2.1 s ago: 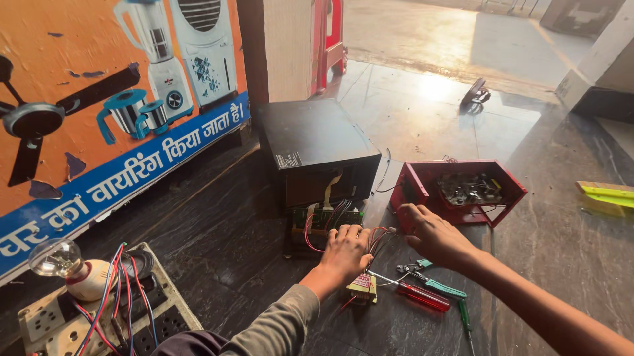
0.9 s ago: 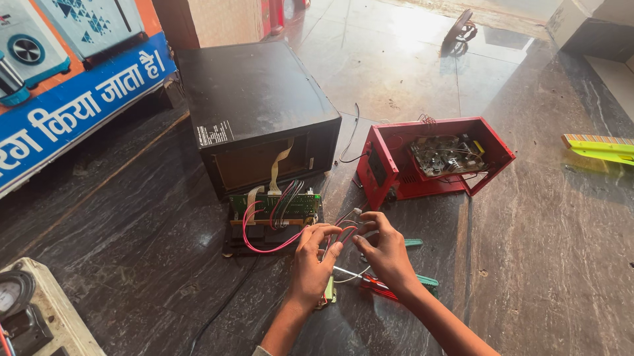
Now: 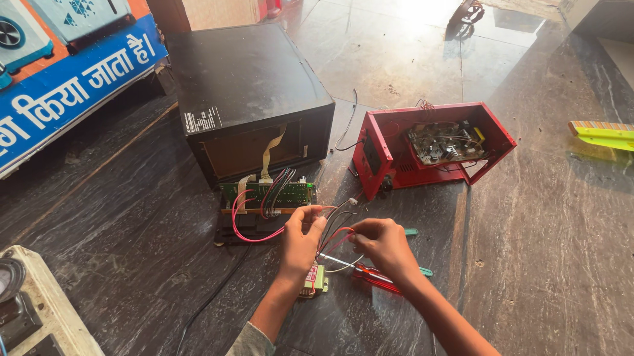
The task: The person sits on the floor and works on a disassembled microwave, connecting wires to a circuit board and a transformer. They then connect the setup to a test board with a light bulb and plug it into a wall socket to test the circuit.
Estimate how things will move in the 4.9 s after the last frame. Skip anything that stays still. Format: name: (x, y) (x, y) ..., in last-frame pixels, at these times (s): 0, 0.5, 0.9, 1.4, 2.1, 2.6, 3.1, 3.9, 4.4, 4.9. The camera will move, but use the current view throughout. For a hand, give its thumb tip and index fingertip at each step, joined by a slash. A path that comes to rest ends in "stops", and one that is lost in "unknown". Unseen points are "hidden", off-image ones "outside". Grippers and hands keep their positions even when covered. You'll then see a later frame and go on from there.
wire bundle with white connector: (336, 227) (335, 230) (334, 226) (328, 219) (334, 219) (334, 219) (344, 221) stops
left hand: (323, 217)/(322, 209) (300, 216)/(311, 219) (304, 211)/(315, 210) (300, 209)/(310, 209) (312, 216)/(311, 221) (332, 222)/(333, 222) (332, 222)/(334, 221) (337, 225)/(339, 226) (343, 231)/(343, 220) (345, 231)/(345, 218)
right hand: (354, 238)/(351, 233) (348, 251)/(348, 244) (335, 261)/(323, 234) (339, 243)/(338, 232) (364, 246)/(375, 229) (359, 224)/(355, 220) (341, 235)/(337, 235) (342, 232)/(341, 227) (348, 224)/(346, 224) (349, 224)/(349, 232)

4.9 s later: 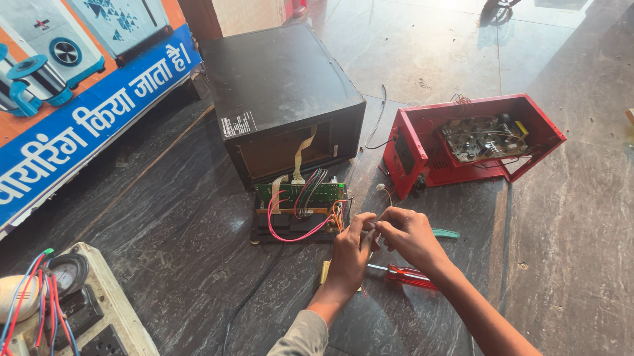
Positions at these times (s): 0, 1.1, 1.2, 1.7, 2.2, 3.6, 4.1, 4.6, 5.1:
left hand: (376, 229)/(376, 217) (370, 216)/(375, 211) (372, 217)/(376, 213) (372, 213)/(374, 208) (366, 217)/(371, 212) (373, 210)/(373, 209) (369, 213)/(374, 208) (373, 211)/(374, 210) (358, 200)/(351, 189)
right hand: (380, 223)/(380, 230) (391, 222)/(386, 215) (390, 220)/(388, 217) (386, 220)/(387, 216) (377, 222)/(375, 221) (393, 219)/(388, 212) (390, 213)/(384, 216) (385, 215)/(385, 211) (395, 209)/(388, 219)

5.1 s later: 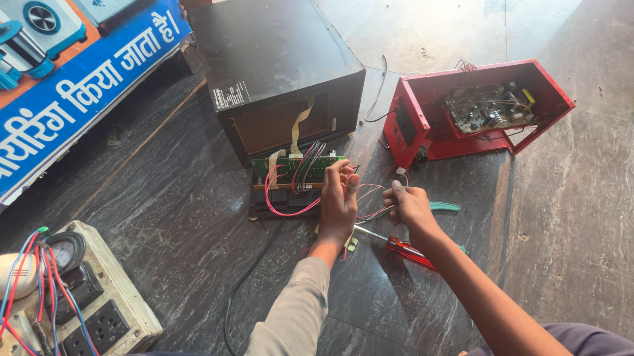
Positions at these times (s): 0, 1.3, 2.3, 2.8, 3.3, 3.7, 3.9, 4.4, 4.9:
wire bundle with white connector: (376, 203) (384, 205) (381, 203) (384, 208) (383, 207) (382, 205) (379, 198) (387, 188) (379, 180)
left hand: (357, 176)/(349, 165) (362, 194)/(355, 190) (355, 196)/(361, 192) (354, 203)/(361, 204) (352, 193)/(360, 186) (355, 186)/(356, 178) (347, 180)/(347, 178) (364, 180)/(340, 163) (372, 186)/(328, 158)
right hand: (394, 185)/(388, 196) (377, 203)/(373, 197) (383, 199)/(376, 197) (413, 203)/(427, 177) (411, 200)/(422, 169) (411, 193)/(432, 169) (404, 181)/(402, 171) (391, 149)/(384, 146) (353, 147)/(345, 145)

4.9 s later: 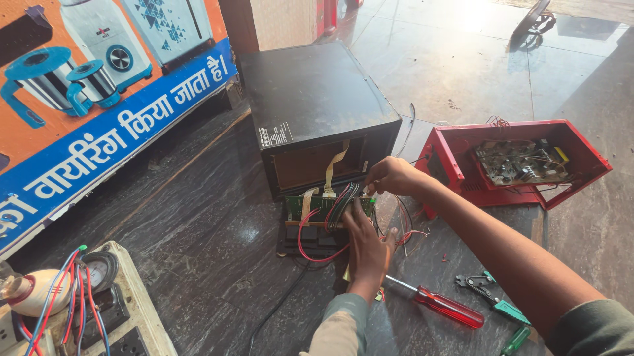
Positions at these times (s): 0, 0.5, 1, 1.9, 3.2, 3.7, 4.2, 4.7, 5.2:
left hand: (396, 228)/(353, 197) (376, 223)/(354, 197) (373, 226)/(364, 204) (381, 232)/(363, 199) (376, 235)/(364, 197) (383, 238)/(364, 194) (373, 235)/(362, 195) (372, 221)/(354, 199) (376, 229)/(365, 196)

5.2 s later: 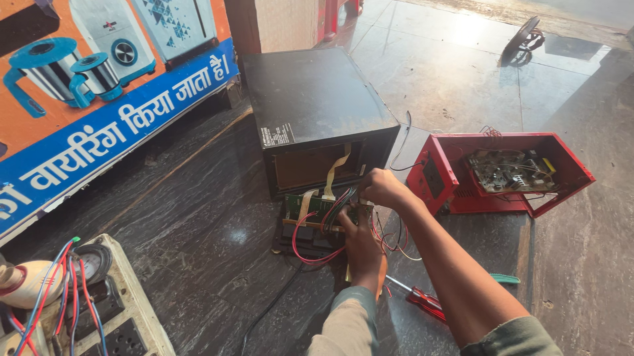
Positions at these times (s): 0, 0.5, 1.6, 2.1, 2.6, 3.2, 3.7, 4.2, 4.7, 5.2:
wire bundle with white connector: (390, 230) (398, 240) (397, 236) (397, 242) (395, 243) (397, 248) (396, 244) (391, 247) (391, 240) (392, 241)
left hand: (370, 232)/(360, 199) (375, 239)/(364, 199) (368, 210)/(354, 213) (365, 208)/(352, 211) (366, 209)/(352, 212) (369, 209)/(355, 213) (366, 210)/(353, 214) (365, 210)/(351, 213) (364, 208)/(350, 210) (357, 205)/(352, 212)
right hand: (365, 194)/(361, 193) (374, 195)/(370, 194) (372, 197)/(369, 196) (376, 198)/(368, 196) (373, 196)/(366, 194) (373, 199)/(369, 195) (376, 202)/(367, 198) (375, 204)/(364, 197) (370, 196)/(367, 197) (370, 194)/(371, 200)

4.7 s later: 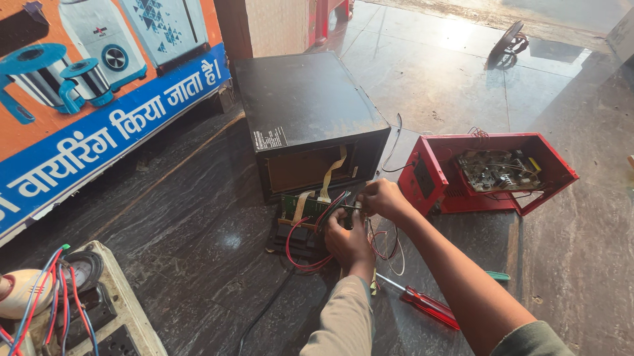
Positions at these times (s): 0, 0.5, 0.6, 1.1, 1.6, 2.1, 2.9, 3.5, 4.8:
wire bundle with white connector: (384, 241) (386, 242) (386, 242) (396, 235) (391, 242) (392, 239) (392, 244) (390, 229) (388, 217)
small yellow transformer: (373, 285) (373, 285) (373, 285) (373, 285) (373, 285) (373, 285) (373, 285) (373, 285) (363, 272)
left hand: (357, 210)/(344, 212) (350, 207)/(346, 214) (348, 208)/(345, 213) (362, 213)/(348, 205) (360, 212)/(347, 198) (358, 210)/(346, 197) (359, 212)/(349, 198) (360, 207)/(351, 195) (355, 239)/(352, 224)
right hand: (363, 198)/(360, 199) (363, 196)/(364, 202) (362, 196)/(364, 202) (381, 200)/(375, 193) (363, 196)/(362, 195) (362, 197)/(360, 194) (368, 200)/(360, 194) (377, 198)/(371, 194) (359, 296)/(364, 247)

